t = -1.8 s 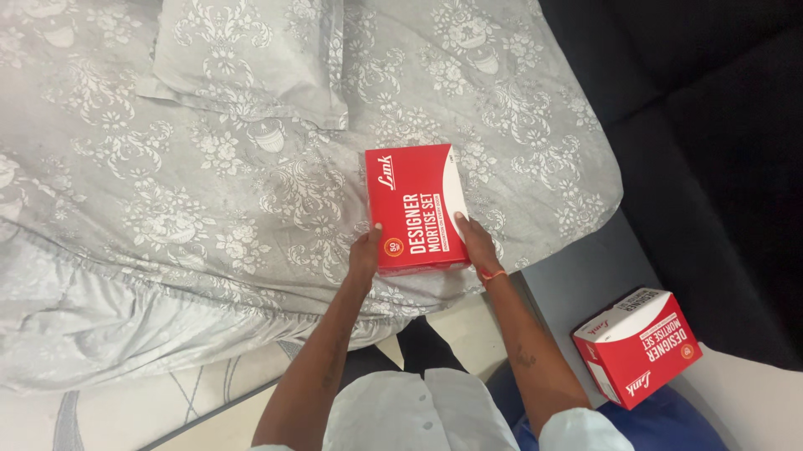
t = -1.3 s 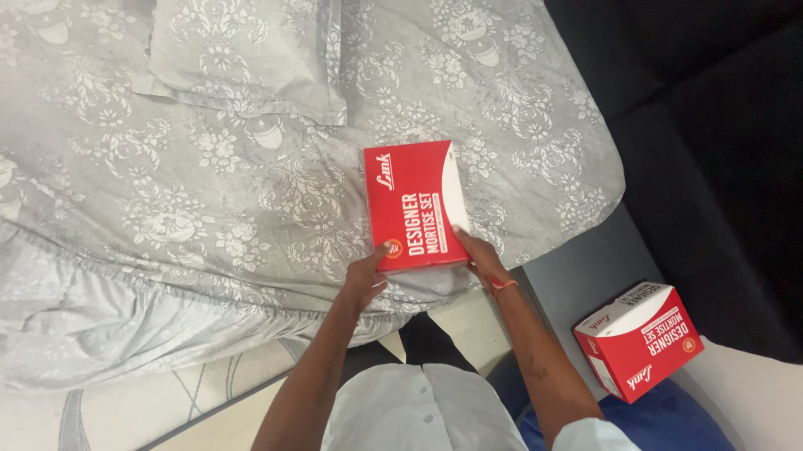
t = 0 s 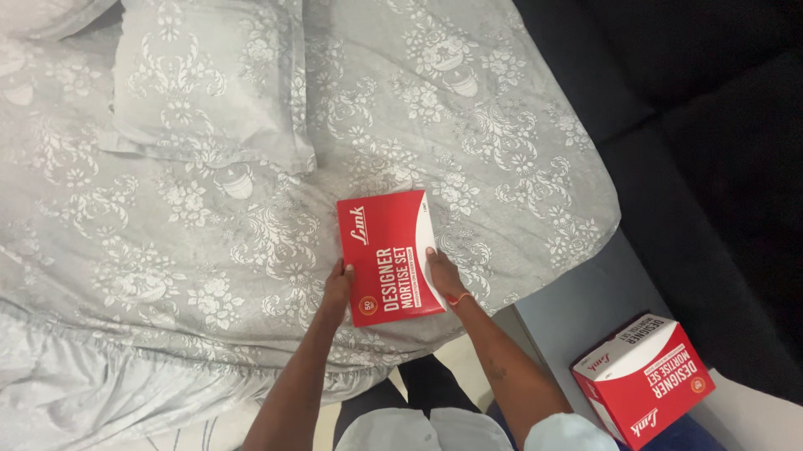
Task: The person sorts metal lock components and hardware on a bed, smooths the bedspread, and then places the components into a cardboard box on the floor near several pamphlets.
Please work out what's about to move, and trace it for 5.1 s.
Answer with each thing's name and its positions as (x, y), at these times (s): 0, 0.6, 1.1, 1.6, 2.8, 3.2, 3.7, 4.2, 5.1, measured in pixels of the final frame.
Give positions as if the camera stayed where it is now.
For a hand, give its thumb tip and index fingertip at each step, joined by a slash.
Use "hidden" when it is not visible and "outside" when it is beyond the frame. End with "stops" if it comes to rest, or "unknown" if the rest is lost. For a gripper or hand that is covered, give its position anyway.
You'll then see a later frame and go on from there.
red and white Link mortise set box: (390, 257) (387, 260) (454, 284) (596, 380) (673, 391) (663, 382) (674, 386) (664, 376) (664, 376)
grey floral fitted bedsheet: (270, 213) (270, 213) (270, 213) (270, 213) (270, 213) (270, 213) (270, 213) (270, 213) (293, 197)
left hand: (351, 263)/(352, 256) (340, 250)/(364, 251) (417, 259)/(430, 264) (577, 336)/(579, 344) (672, 356)/(643, 352) (668, 352)/(643, 344) (667, 360)/(637, 342) (522, 336)/(491, 320) (321, 386)/(310, 366)
right hand: (431, 249)/(433, 248) (433, 255)/(422, 267) (506, 309)/(484, 306) (652, 436)/(624, 414) (730, 439)/(695, 420) (712, 429)/(681, 409) (711, 416)/(727, 430) (604, 366)/(641, 360) (355, 382)/(346, 367)

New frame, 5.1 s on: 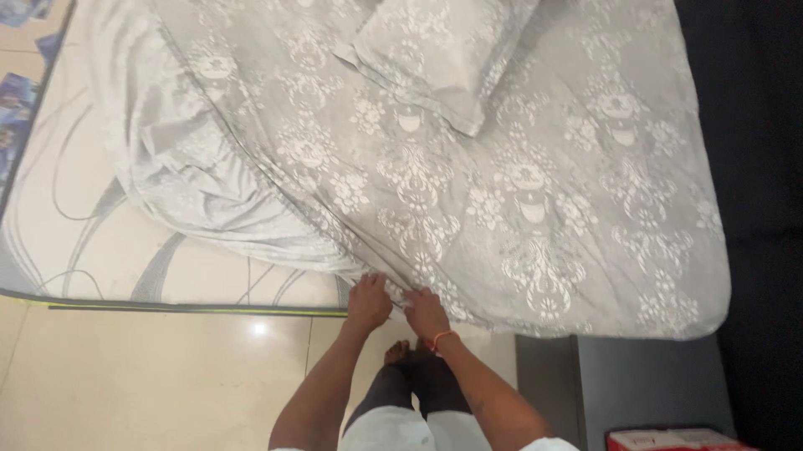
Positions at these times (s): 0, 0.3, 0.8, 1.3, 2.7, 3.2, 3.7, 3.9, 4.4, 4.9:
grey floral fitted bedsheet: (414, 163) (413, 157) (395, 142) (371, 138) (337, 165) (328, 174) (301, 165) (300, 160) (261, 168) (246, 177)
left hand: (384, 294)/(383, 275) (377, 306)/(374, 277) (367, 292)/(372, 271) (316, 281)/(325, 269) (133, 321)/(149, 312) (72, 282)/(81, 276) (14, 330)/(32, 320) outside outside outside
right hand: (410, 309)/(407, 295) (402, 306)/(401, 293) (388, 299)/(390, 296) (356, 313)/(365, 296) (164, 329)/(188, 312) (142, 346)/(161, 323) (13, 349)/(32, 326) (22, 342)/(43, 323) outside outside

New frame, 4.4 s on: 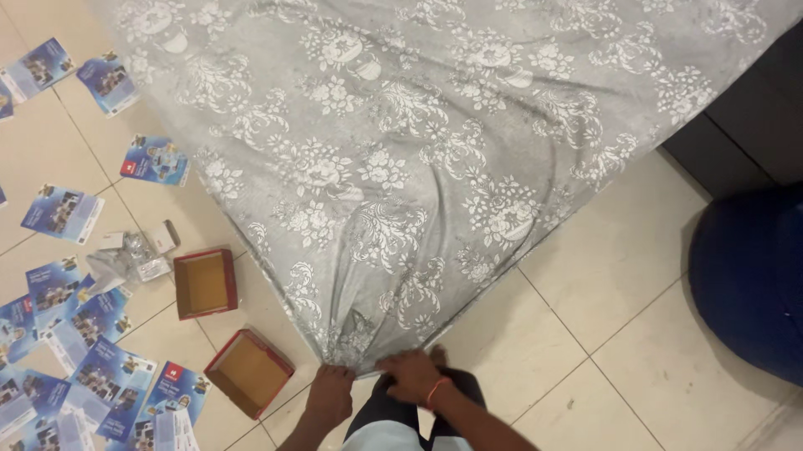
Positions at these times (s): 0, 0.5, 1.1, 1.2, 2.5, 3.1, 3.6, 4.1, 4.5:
grey floral fitted bedsheet: (414, 132) (395, 166) (381, 187) (383, 185) (373, 93) (302, 35) outside outside outside
left hand: (344, 395)/(352, 376) (340, 382)/(347, 368) (353, 377)/(355, 362) (354, 374)/(355, 362) (287, 269)/(286, 266) (219, 202)/(227, 171) (193, 139)/(201, 116) (134, 78)/(142, 53) (110, 37)/(118, 23)
right hand: (392, 394)/(380, 367) (396, 391)/(393, 373) (395, 371)/(399, 357) (395, 368)/(401, 354) (290, 300)/(300, 262) (233, 223)/(250, 183) (196, 148)/(207, 119) (143, 80)/(158, 54) (120, 43)/(135, 15)

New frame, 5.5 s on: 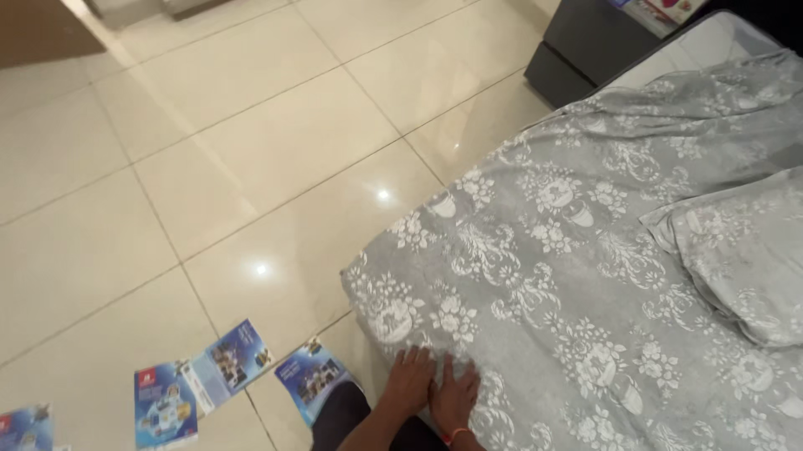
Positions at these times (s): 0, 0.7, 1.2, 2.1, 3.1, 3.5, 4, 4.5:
grey floral fitted bedsheet: (602, 276) (576, 218) (605, 207) (675, 166) (742, 126) (759, 132) (796, 104) (795, 81)
left hand: (426, 375)/(429, 356) (364, 261)/(378, 253) (383, 208)/(408, 205) (487, 113)/(507, 119) (631, 71)/(650, 74) (659, 58)/(674, 67) (732, 46)/(744, 54) (757, 23)/(754, 28)
right hand: (426, 373)/(446, 347) (379, 255)/(399, 245) (392, 207)/(421, 207) (501, 128)/(527, 139) (621, 64)/(641, 73) (646, 58)/(663, 68) (704, 46)/(718, 55) (721, 14)/(729, 18)

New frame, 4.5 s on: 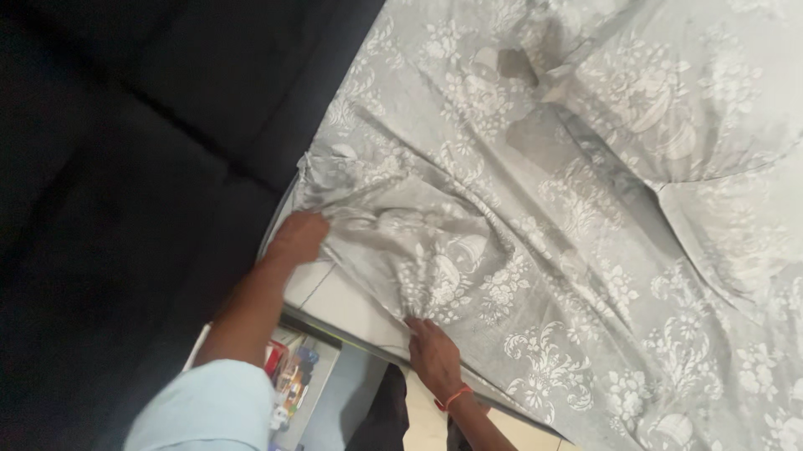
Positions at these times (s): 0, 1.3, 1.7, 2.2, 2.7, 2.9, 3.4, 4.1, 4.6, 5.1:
grey floral fitted bedsheet: (571, 219) (505, 238) (501, 244) (503, 251) (506, 255) (506, 258) (508, 236) (519, 233) (503, 207) (501, 190)
left hand: (308, 238)/(314, 237) (256, 323)/(264, 309) (256, 314)/(260, 304) (264, 338)/(264, 332) (344, 370)/(340, 367) (342, 366)/(339, 363) (348, 348)/(343, 342) (274, 271)/(263, 274) (255, 270)/(250, 279) (264, 275)/(257, 282)
right hand: (414, 340)/(409, 321) (386, 387)/(380, 367) (389, 398)/(389, 372) (399, 390)/(390, 362) (393, 388)/(389, 360) (388, 380)/(383, 356) (388, 377)/(383, 345) (360, 360)/(344, 342) (282, 279)/(261, 267) (260, 262)/(249, 253)

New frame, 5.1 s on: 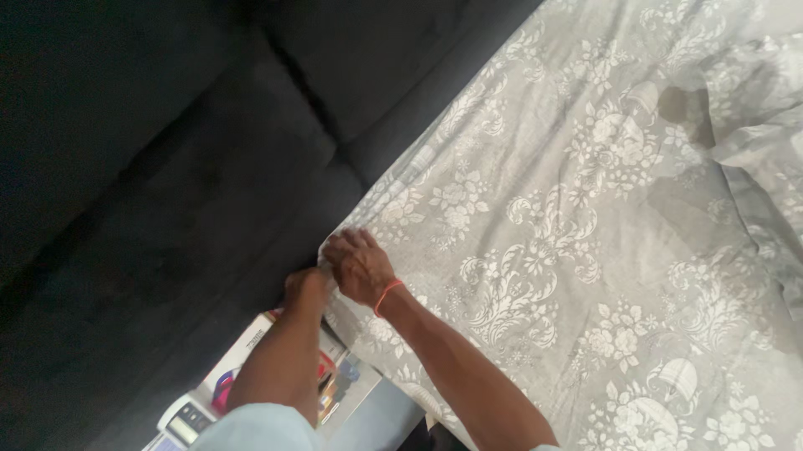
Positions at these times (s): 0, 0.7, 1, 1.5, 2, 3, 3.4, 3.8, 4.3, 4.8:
grey floral fitted bedsheet: (602, 244) (576, 230) (571, 224) (584, 241) (642, 314) (601, 295) stops
left hand: (326, 268)/(317, 273) (325, 253)/(315, 258) (321, 247)/(312, 252) (317, 247)/(305, 252) (352, 276)/(316, 276) outside/(550, 412) outside/(548, 423) outside outside outside
right hand: (333, 266)/(324, 253) (331, 260)/(336, 254) (336, 259)/(342, 253) (330, 267)/(333, 253) (452, 430)/(461, 387) outside outside outside outside outside

